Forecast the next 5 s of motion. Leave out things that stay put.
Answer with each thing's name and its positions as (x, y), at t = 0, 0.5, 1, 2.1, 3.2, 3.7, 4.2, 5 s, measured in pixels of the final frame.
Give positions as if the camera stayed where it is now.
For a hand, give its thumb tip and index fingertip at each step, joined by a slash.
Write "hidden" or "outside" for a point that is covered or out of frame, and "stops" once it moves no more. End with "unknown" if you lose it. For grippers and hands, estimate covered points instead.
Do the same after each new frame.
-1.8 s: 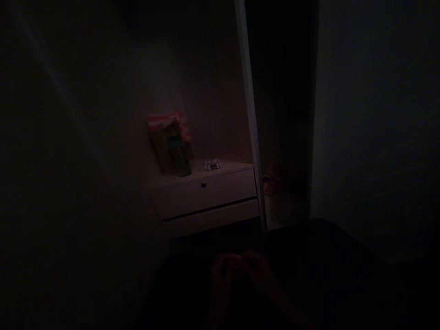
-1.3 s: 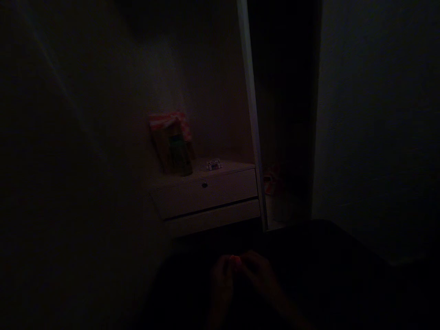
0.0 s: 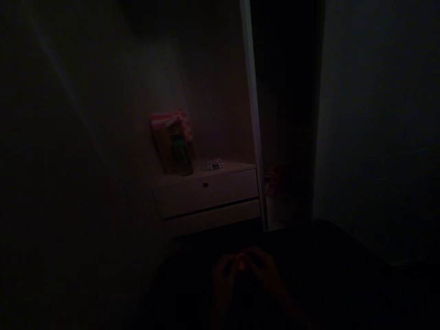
right hand: (243, 255)/(241, 254) (242, 257)/(239, 259) (242, 257)/(239, 256) (241, 256)/(239, 254) (242, 256)/(241, 259) (241, 258)/(236, 259) (241, 259)/(238, 255) (259, 287)/(253, 283)

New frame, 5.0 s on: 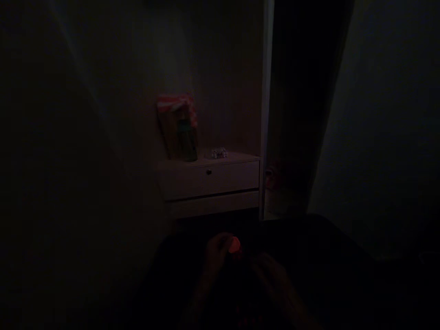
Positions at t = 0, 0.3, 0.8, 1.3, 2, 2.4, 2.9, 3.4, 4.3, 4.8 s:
small orange-red piece of clay: (234, 245) (250, 283) (254, 311) (264, 297) (264, 299) (256, 309) stops
left hand: (234, 239)/(234, 239) (247, 269)/(250, 270) (244, 285)/(251, 283) (245, 312)/(251, 308) (250, 311)/(256, 300) (240, 290)/(248, 289) (260, 280)/(265, 277) (286, 291)/(277, 264) (284, 284)/(276, 259) (244, 271)/(249, 271)
right hand: (254, 266)/(248, 262) (274, 296)/(267, 282) (263, 306)/(257, 300) (273, 293)/(268, 288) (274, 295)/(268, 289) (266, 303)/(260, 297) (272, 295)/(266, 293) (292, 285)/(286, 281) (292, 284)/(287, 281) (273, 302)/(269, 299)

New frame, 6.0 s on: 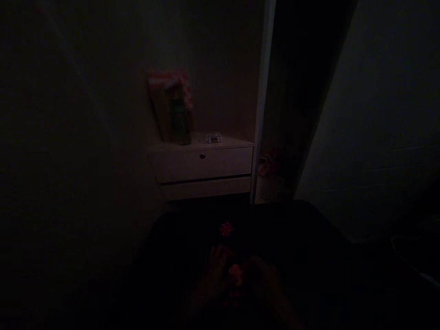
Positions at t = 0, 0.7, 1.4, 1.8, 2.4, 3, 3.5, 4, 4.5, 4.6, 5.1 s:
left hand: (237, 275)/(237, 261) (222, 272)/(226, 275) (237, 268)/(239, 271) (224, 262)/(228, 258) (233, 274)/(233, 284) (234, 273)/(235, 281) (218, 297)/(221, 296) (223, 275)/(226, 282) (234, 267)/(238, 270) (233, 267)/(237, 267) (220, 289)/(224, 281)
right hand: (245, 274)/(243, 271) (249, 295)/(244, 289) (246, 271)/(241, 275) (250, 273)/(241, 274) (246, 283)/(238, 284) (247, 280)/(239, 281) (235, 301)/(228, 281) (234, 299)/(229, 288) (242, 284)/(234, 277) (240, 283)/(233, 276) (243, 279)/(236, 273)

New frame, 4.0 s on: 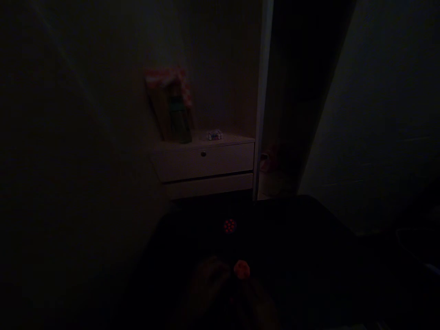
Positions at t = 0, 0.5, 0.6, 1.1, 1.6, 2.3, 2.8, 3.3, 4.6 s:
left hand: (228, 271)/(231, 277) (238, 263)/(242, 266) (237, 263)/(242, 263) (225, 285)/(229, 277) (227, 298)/(234, 288) (240, 256)/(244, 260) (239, 265)/(247, 268) (243, 264)/(247, 269) (245, 276)/(243, 278)
right hand: (240, 294)/(234, 284) (247, 279)/(239, 273) (246, 279)/(238, 272) (248, 275)/(241, 269) (246, 271)/(238, 270) (255, 271)/(246, 264) (253, 264)/(245, 259) (249, 263)/(244, 260) (248, 274)/(243, 271)

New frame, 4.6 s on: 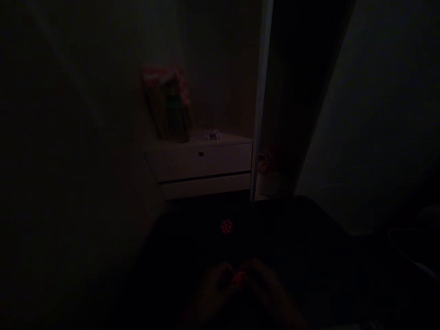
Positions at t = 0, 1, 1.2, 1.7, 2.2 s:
small orange-red piece of clay: (238, 279) (237, 284) (237, 284) (227, 229) (225, 227)
left hand: (241, 278)/(239, 279) (229, 291)/(236, 279) (224, 284)/(227, 273) (218, 278)/(220, 272) (217, 274)/(220, 270)
right hand: (245, 275)/(240, 272) (240, 290)/(234, 272) (241, 292)/(234, 275) (229, 235)/(226, 224) (225, 230)/(223, 218)

